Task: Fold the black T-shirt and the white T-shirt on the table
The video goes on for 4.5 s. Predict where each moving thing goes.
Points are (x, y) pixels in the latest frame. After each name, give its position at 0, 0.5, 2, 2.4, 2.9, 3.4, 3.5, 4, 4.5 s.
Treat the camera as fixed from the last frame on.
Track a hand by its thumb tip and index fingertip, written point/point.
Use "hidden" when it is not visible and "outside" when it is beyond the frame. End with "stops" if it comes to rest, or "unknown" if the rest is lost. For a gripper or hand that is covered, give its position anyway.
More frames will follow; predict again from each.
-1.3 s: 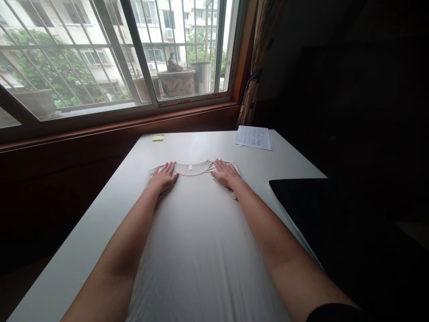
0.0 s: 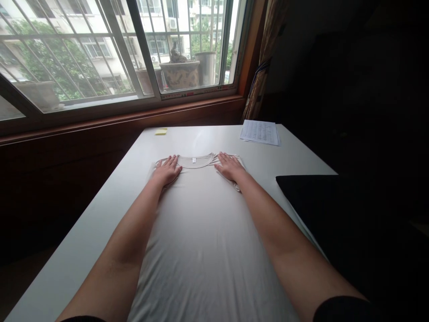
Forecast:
white T-shirt: (202, 228) (202, 228) (202, 228) (201, 230) (206, 236) (203, 246) (203, 246) (203, 243) (180, 231)
left hand: (181, 167)/(178, 157) (181, 164)/(178, 155) (122, 276)/(130, 253) outside/(146, 291) outside/(139, 310) (120, 319)/(133, 293) (128, 282)/(139, 258) (169, 186)/(167, 178) (137, 185)/(132, 178)
right hand: (215, 165)/(218, 155) (214, 163)/(215, 154) (249, 296)/(238, 257) (277, 304)/(266, 265) (281, 295)/(265, 266) (241, 301)/(231, 270) (252, 293)/(246, 259) (279, 309)/(272, 273) (250, 259)/(241, 233)

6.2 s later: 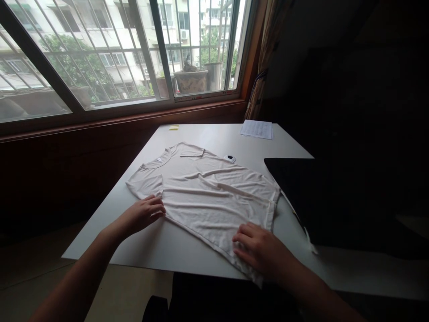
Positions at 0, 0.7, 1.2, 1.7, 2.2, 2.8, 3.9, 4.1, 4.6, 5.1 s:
left hand: (162, 212)/(165, 215) (170, 214)/(170, 218) (173, 217)/(174, 220) (174, 217)/(172, 222) (171, 219)/(173, 223) (171, 219)/(173, 224) (184, 227)/(186, 228) (196, 231)/(193, 234) stops
right hand: (240, 247)/(237, 245) (262, 250)/(256, 250) (256, 247)/(258, 254) (247, 247)/(247, 250) (249, 250)/(246, 254) (229, 245)/(226, 248) (242, 248)/(244, 254) (222, 243)/(222, 244) (218, 240)/(217, 242) (225, 240)/(218, 242)

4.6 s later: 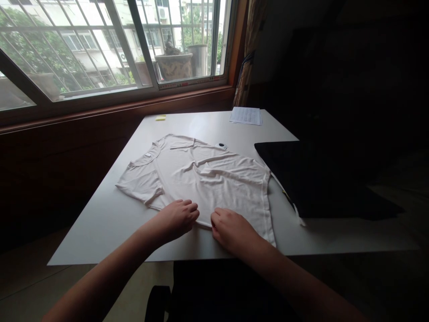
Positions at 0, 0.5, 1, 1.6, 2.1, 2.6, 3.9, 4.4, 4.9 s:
left hand: (193, 221)/(191, 223) (191, 220)/(191, 224) (192, 218)/(191, 224) (214, 229)/(209, 232) (214, 223)/(214, 227) (216, 226)/(212, 230) (199, 227)/(196, 232) (165, 210)/(167, 215) (161, 207)/(162, 210)
right hand: (215, 225)/(215, 227) (222, 224)/(216, 227) (253, 238)/(248, 237) (256, 242)/(254, 245) (264, 232)/(258, 235) (273, 246)/(270, 248) (284, 251)/(276, 254) (283, 246)/(278, 249) (286, 244)/(279, 248)

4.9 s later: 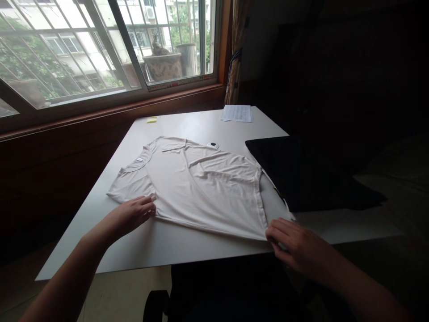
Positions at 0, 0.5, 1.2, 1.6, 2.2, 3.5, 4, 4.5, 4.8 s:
left hand: (152, 211)/(153, 214) (150, 211)/(151, 215) (145, 215)/(149, 218) (171, 220)/(167, 224) (170, 219)/(173, 222) (174, 216)/(171, 222) (170, 214)/(170, 222) (184, 224)/(183, 227) (194, 225)/(191, 230)
right hand: (277, 240)/(271, 244) (278, 241)/(272, 245) (192, 230)/(194, 229) (193, 225)/(194, 228) (199, 224)/(194, 226) (208, 222)/(202, 223) (227, 224)/(223, 229) (228, 233)/(228, 237) (232, 233)/(230, 236)

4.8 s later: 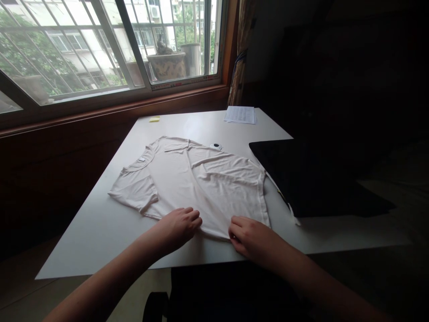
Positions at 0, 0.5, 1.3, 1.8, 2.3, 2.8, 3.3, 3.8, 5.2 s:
left hand: (197, 228)/(193, 233) (194, 220)/(195, 229) (198, 222)/(197, 228) (196, 227)/(196, 233) (190, 231)/(193, 236) (220, 247)/(227, 237) (220, 252)/(228, 240) (221, 254)/(229, 241) (154, 218)/(158, 216)
right hand: (235, 237)/(233, 240) (244, 234)/(236, 237) (270, 226)/(261, 230) (287, 234)/(274, 237) (283, 250)/(272, 250) (281, 252)/(273, 254) (248, 173)/(247, 175) (246, 158)/(242, 157) (190, 198)/(185, 186)

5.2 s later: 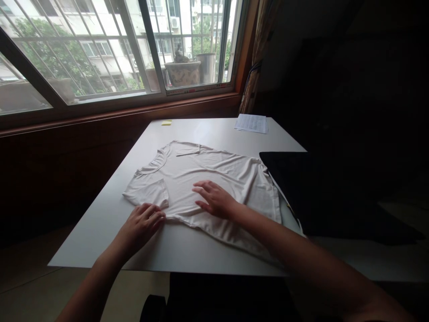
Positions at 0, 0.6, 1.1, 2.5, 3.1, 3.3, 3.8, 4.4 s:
left hand: (161, 219)/(164, 218) (154, 218)/(154, 224) (174, 215)/(179, 213) (219, 245)/(215, 245) (219, 243)/(217, 250) (218, 243)/(217, 247) (217, 239)/(216, 244) (226, 248)/(222, 253)
right hand: (197, 203)/(192, 191) (207, 241)/(203, 238) (217, 255)/(205, 247) (244, 260)/(236, 243) (259, 259)/(259, 264) (266, 258)/(262, 262) (276, 263)/(271, 266) (272, 264)/(271, 271)

